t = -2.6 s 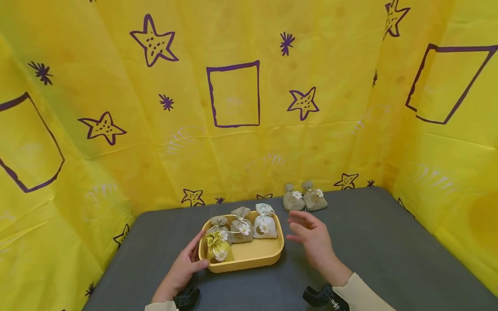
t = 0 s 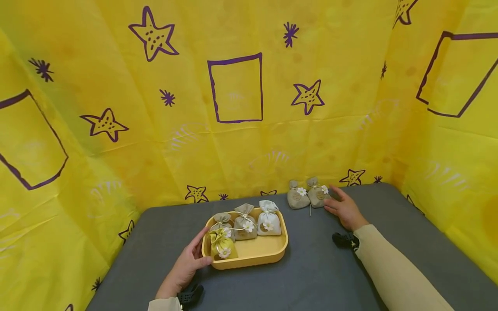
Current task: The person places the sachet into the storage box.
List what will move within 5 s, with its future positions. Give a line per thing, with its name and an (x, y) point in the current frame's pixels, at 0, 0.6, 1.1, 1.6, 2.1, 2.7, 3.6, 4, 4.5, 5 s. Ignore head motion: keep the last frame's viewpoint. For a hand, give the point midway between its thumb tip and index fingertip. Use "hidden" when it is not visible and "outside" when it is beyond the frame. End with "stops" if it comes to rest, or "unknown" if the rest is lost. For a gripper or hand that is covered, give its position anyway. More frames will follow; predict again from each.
tan burlap sachet with white flower: (317, 196) (317, 199) (317, 200) (321, 202) (327, 202) (329, 203) (292, 218) (269, 225) (248, 234) (245, 239)
right hand: (327, 193) (317, 198) (318, 203) (324, 199) (330, 198) (332, 202) (293, 215) (271, 223) (249, 233) (243, 234)

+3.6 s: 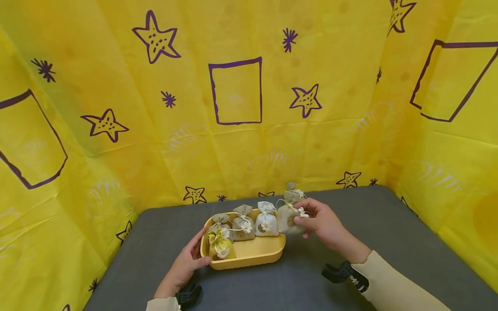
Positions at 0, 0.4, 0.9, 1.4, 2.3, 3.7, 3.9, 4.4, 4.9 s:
tan burlap sachet with white flower: (289, 219) (268, 225) (247, 234) (244, 239) (249, 246) stops
right hand: (291, 216) (269, 223) (248, 233) (241, 234) (266, 220) (328, 218) (325, 213) (315, 204) (303, 199)

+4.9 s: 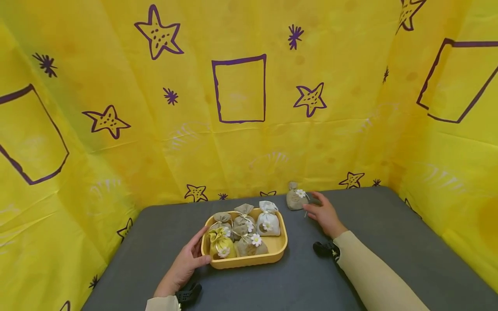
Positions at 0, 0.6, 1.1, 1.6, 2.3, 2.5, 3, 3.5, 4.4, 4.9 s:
tan burlap sachet with white flower: (296, 199) (293, 200) (292, 202) (293, 204) (304, 217) (305, 219) (300, 224) (302, 234) (304, 211) (277, 212)
right hand: (305, 199) (298, 198) (294, 203) (297, 205) (307, 216) (308, 220) (296, 225) (296, 234) (301, 210) (275, 210)

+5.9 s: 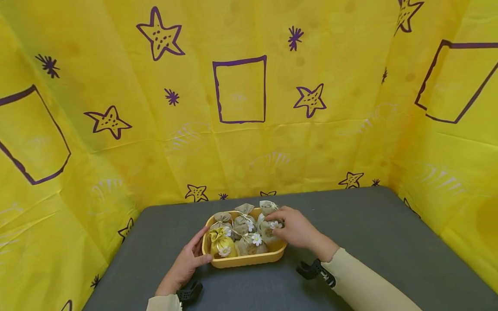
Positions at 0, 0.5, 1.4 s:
tan burlap sachet with white flower: (269, 229) (264, 238) (269, 238)
right hand: (266, 227) (260, 237) (288, 226)

